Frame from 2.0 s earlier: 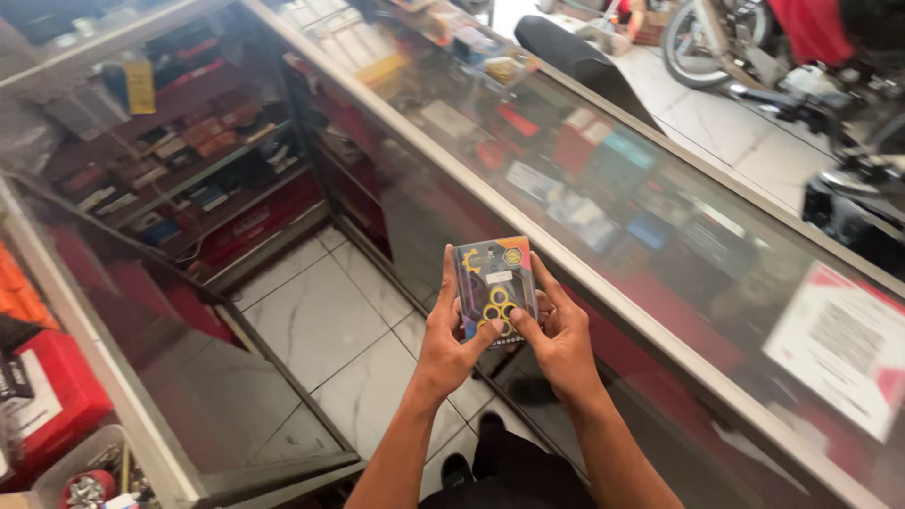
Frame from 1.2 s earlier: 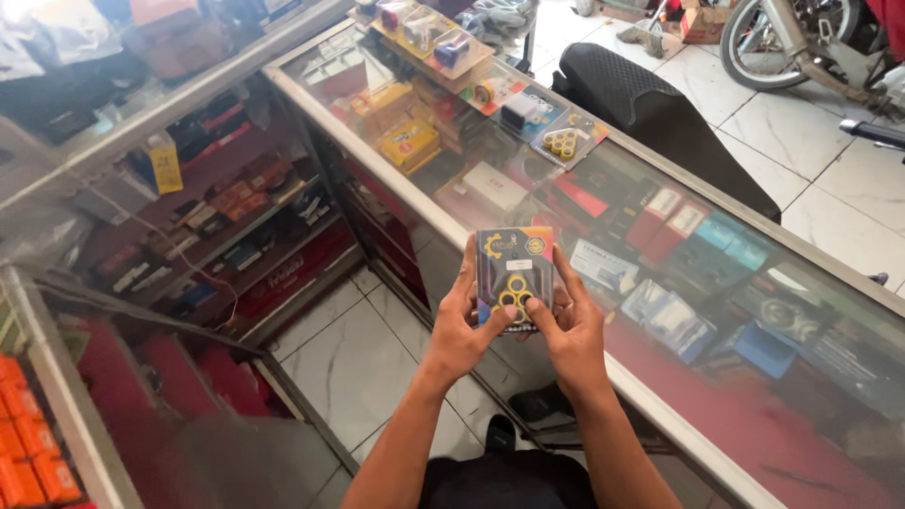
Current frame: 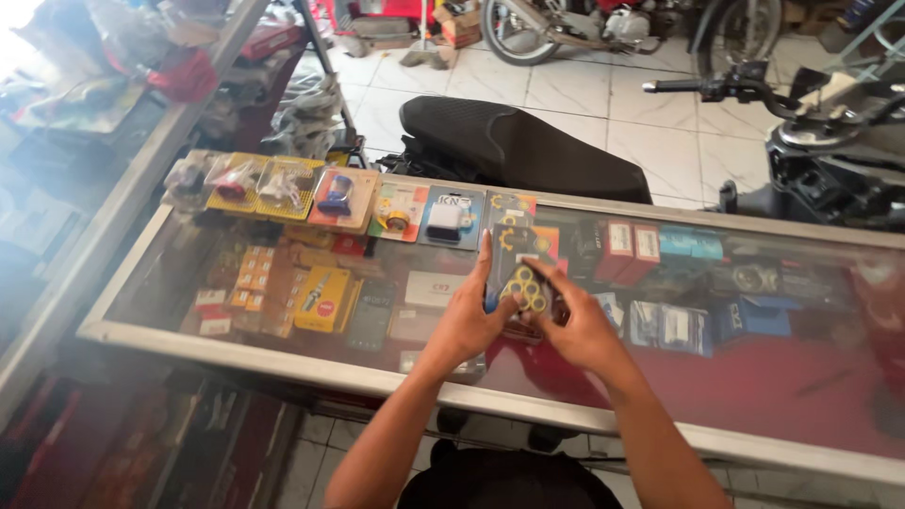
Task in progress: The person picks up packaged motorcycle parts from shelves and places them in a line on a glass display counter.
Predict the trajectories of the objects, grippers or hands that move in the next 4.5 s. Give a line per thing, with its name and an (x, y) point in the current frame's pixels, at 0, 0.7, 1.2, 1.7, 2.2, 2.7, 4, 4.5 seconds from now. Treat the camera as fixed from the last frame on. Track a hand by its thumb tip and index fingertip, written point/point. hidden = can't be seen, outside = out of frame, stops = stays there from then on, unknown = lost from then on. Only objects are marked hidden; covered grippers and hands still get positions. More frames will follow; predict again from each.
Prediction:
blister pack of yellow rollers: (522, 274) (515, 210) (518, 182) (520, 183) (515, 183) (505, 186) hidden hidden
left hand: (519, 301)/(484, 228) (500, 237)/(501, 205) (506, 204)/(505, 183) (507, 204)/(506, 177) (494, 201)/(502, 170) (477, 194)/(495, 164) outside outside
right hand: (521, 319)/(527, 257) (518, 243)/(529, 212) (520, 206)/(530, 181) (522, 204)/(534, 182) (527, 200)/(537, 184) (549, 229)/(558, 210) outside outside

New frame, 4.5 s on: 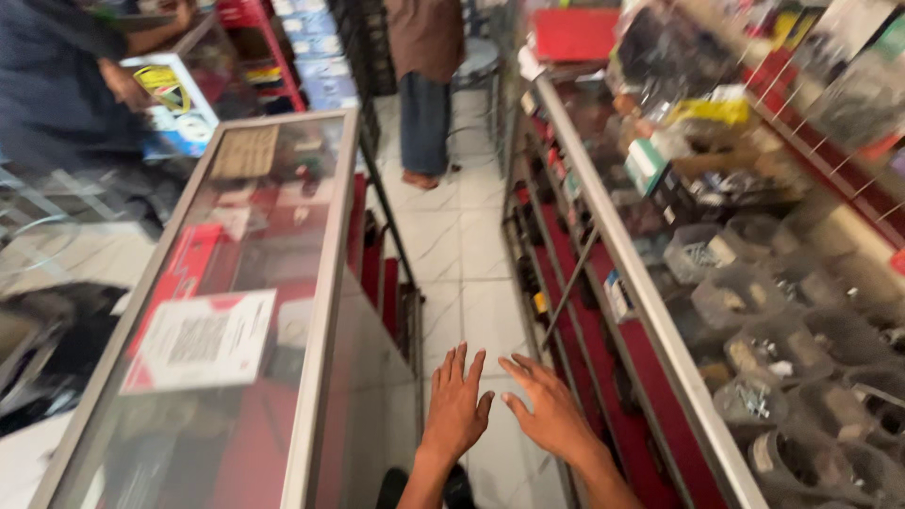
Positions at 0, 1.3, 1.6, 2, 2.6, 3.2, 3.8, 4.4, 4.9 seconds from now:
left hand: (491, 392)/(480, 352) (514, 129)/(513, 119) (526, 87)/(528, 75) (542, 45)/(545, 33) outside outside outside outside outside
right hand: (505, 396)/(502, 357) (533, 116)/(535, 116) (546, 70)/(551, 63) (560, 29)/(565, 22) outside outside outside outside outside

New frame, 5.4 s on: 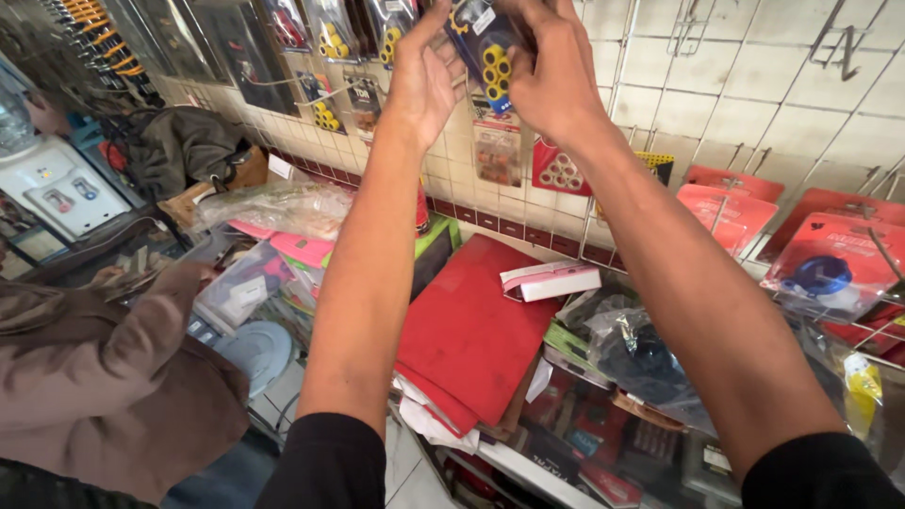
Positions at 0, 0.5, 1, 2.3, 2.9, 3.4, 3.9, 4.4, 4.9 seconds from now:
blister pack of yellow rollers: (489, 54) (490, 78) (486, 84) outside hidden hidden hidden hidden hidden
left hand: (438, 8)/(472, 15) (431, 26)/(441, 23) unknown
right hand: (520, 53)/(501, 8) (523, 64)/(513, 48) (517, 70)/(517, 57) outside unknown

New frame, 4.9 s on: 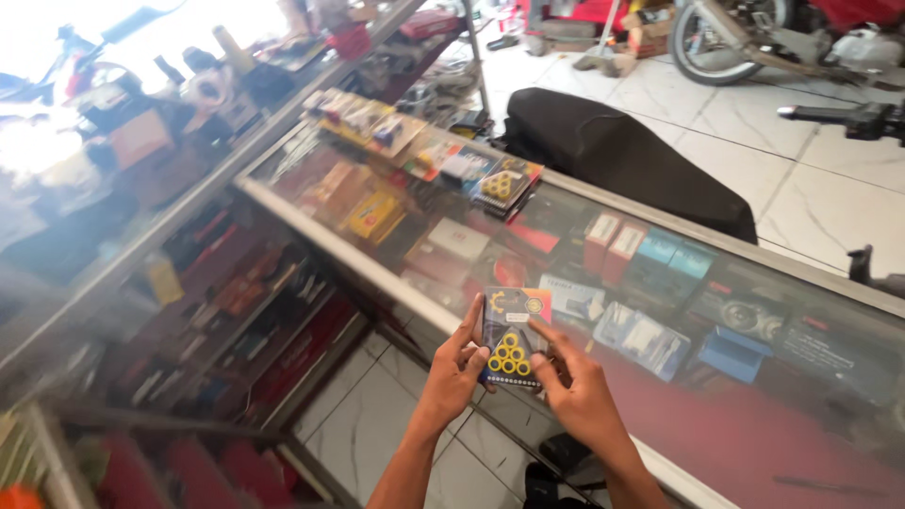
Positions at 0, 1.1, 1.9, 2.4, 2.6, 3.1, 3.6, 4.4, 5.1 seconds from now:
blister pack of yellow rollers: (513, 338) (579, 182) (606, 160) (606, 160) (604, 165) (580, 156) (580, 156) hidden hidden
left hand: (488, 351)/(482, 300) (549, 224)/(571, 194) (576, 162)/(588, 143) (575, 162)/(584, 148) (573, 166)/(582, 150) (564, 215)/(582, 193) (582, 355)/(621, 335) outside outside
right hand: (532, 361)/(532, 318) (571, 230)/(593, 198) (601, 196)/(620, 166) (598, 194)/(618, 166) (595, 198)/(616, 170) (590, 235)/(620, 213) (574, 372)/(618, 354) outside outside

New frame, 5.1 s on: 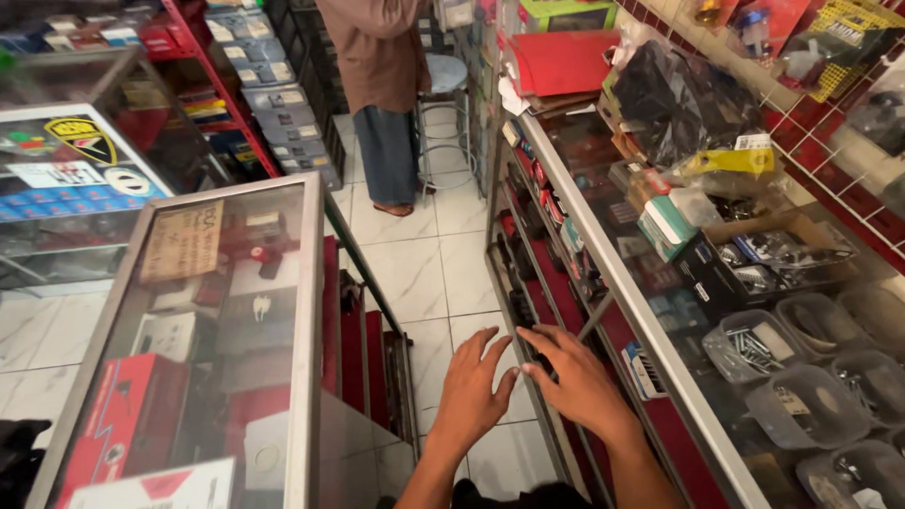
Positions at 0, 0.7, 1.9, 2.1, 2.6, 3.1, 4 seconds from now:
left hand: (516, 373)/(507, 335) (499, 209)/(496, 175) (551, 3)/outside outside outside outside outside
right hand: (526, 367)/(520, 327) (511, 203)/(512, 174) outside outside outside outside outside

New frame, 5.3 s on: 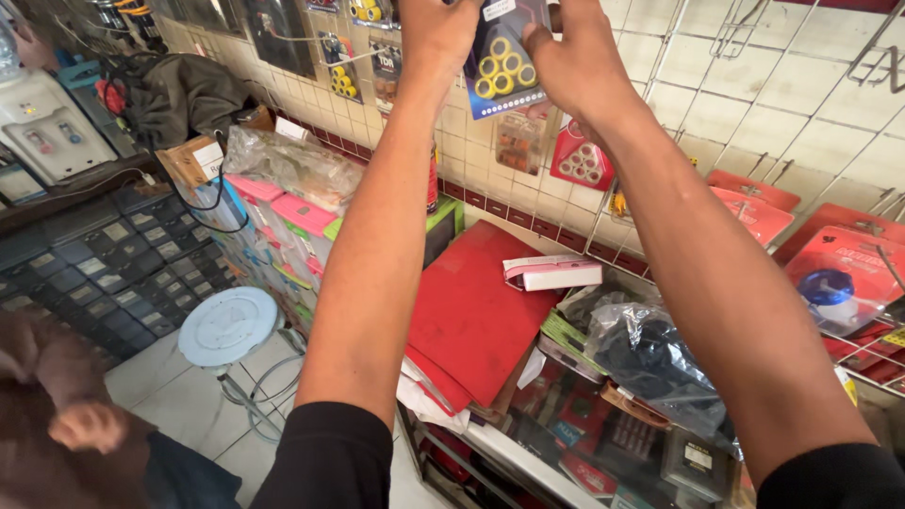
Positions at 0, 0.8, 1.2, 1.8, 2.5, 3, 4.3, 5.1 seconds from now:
blister pack of yellow rollers: (505, 49) (468, 167) (394, 328) outside outside hidden hidden hidden
right hand: (533, 24)/(531, 5) (489, 173)/(509, 93) (412, 339)/(410, 287) outside/(373, 495) outside unknown

